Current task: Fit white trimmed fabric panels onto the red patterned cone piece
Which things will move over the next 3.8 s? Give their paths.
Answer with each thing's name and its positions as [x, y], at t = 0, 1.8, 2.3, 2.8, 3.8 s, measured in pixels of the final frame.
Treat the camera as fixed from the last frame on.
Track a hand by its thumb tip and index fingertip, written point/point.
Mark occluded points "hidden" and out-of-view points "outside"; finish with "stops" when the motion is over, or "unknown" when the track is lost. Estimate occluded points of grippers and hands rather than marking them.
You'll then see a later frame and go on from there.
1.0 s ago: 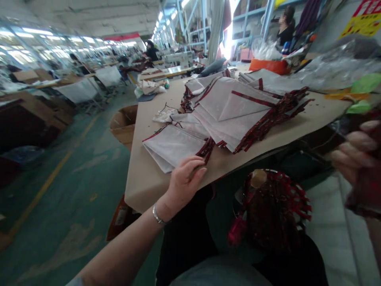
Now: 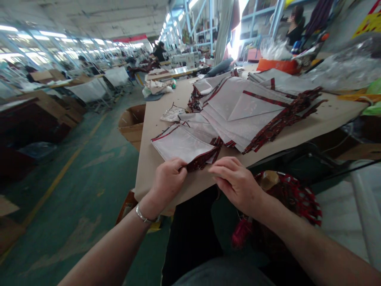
red patterned fabric sleeve with white lining: [182, 146] [259, 182] [268, 179] [256, 186] [284, 208]
left hand: [184, 168]/[190, 169] [254, 177]/[254, 182] [263, 187]/[257, 173] [254, 195]/[247, 179] [196, 161]/[195, 158]

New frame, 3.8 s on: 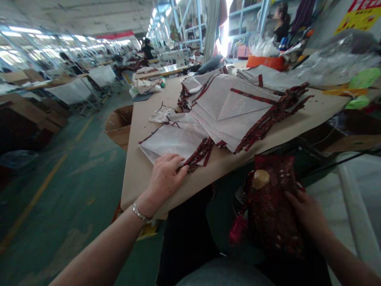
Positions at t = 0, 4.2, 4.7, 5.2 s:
red patterned fabric sleeve with white lining: [173, 144] [249, 177] hidden hidden
left hand: [186, 165]/[185, 161] [244, 181]/[244, 182] [246, 155]/[249, 143] [183, 167]/[183, 162]

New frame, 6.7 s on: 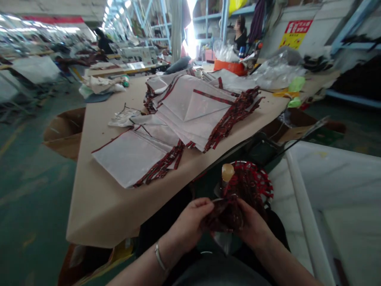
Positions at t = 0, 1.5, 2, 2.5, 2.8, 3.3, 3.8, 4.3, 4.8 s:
red patterned fabric sleeve with white lining: [225, 216] [214, 180] [275, 112] [243, 199] [246, 204] stops
left hand: [218, 206]/[214, 215] [211, 177]/[210, 174] [199, 164]/[200, 158] [163, 227]/[163, 214] [159, 230]/[154, 215] [167, 240]/[161, 230] [171, 277]/[163, 283] [125, 249]/[123, 251] [142, 182]/[141, 182]
right hand: [232, 201]/[227, 206] [233, 182]/[230, 177] [295, 119]/[281, 117] [257, 187]/[258, 184] [239, 212]/[234, 210] [187, 265]/[192, 234] [207, 280]/outside [210, 267]/[207, 269] [214, 244]/[214, 249]

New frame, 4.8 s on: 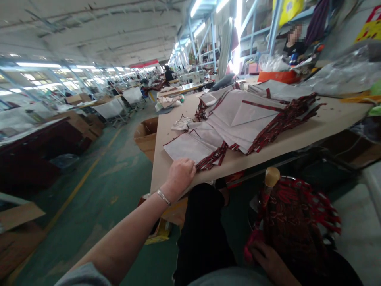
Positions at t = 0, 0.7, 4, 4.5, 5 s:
red patterned fabric sleeve with white lining: [189, 148] [185, 147] [255, 180] [271, 198] [288, 217]
left hand: [195, 167]/[194, 168] [185, 163]/[187, 166] [244, 175]/[246, 178] [205, 165]/[206, 164] [199, 166]/[200, 169]
right hand: [250, 247]/[248, 254] [199, 158]/[196, 156] [281, 190]/[273, 181] unknown

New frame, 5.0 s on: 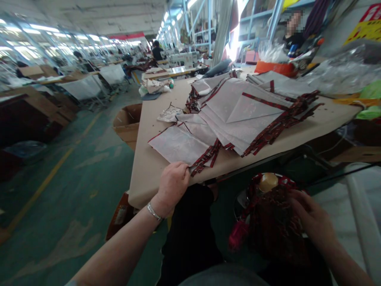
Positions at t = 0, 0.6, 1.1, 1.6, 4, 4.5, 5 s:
red patterned fabric sleeve with white lining: [277, 221] [337, 217] [337, 217] [337, 217] [337, 217] [337, 217] hidden
red patterned fabric sleeve with white lining: [179, 146] [176, 145] [171, 148] [243, 204] [253, 192] [356, 125] [283, 219]
small stack of white red-trimmed panels: hidden hidden [193, 137] [193, 137] [193, 137] [193, 137] [191, 146]
left hand: [188, 169]/[189, 171] [173, 177]/[177, 181] unknown
right hand: [292, 201]/[291, 195] [182, 174]/[180, 171] [201, 171]/[201, 164] [271, 200]/[260, 204] [259, 196]/[257, 193] [350, 145]/[331, 139] [290, 214]/[292, 208]

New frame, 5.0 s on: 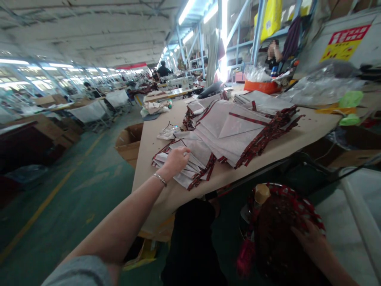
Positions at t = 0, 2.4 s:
red patterned fabric sleeve with white lining: [286, 230] [252, 235]
left hand: [189, 155]/[193, 153] [165, 191]/[167, 189]

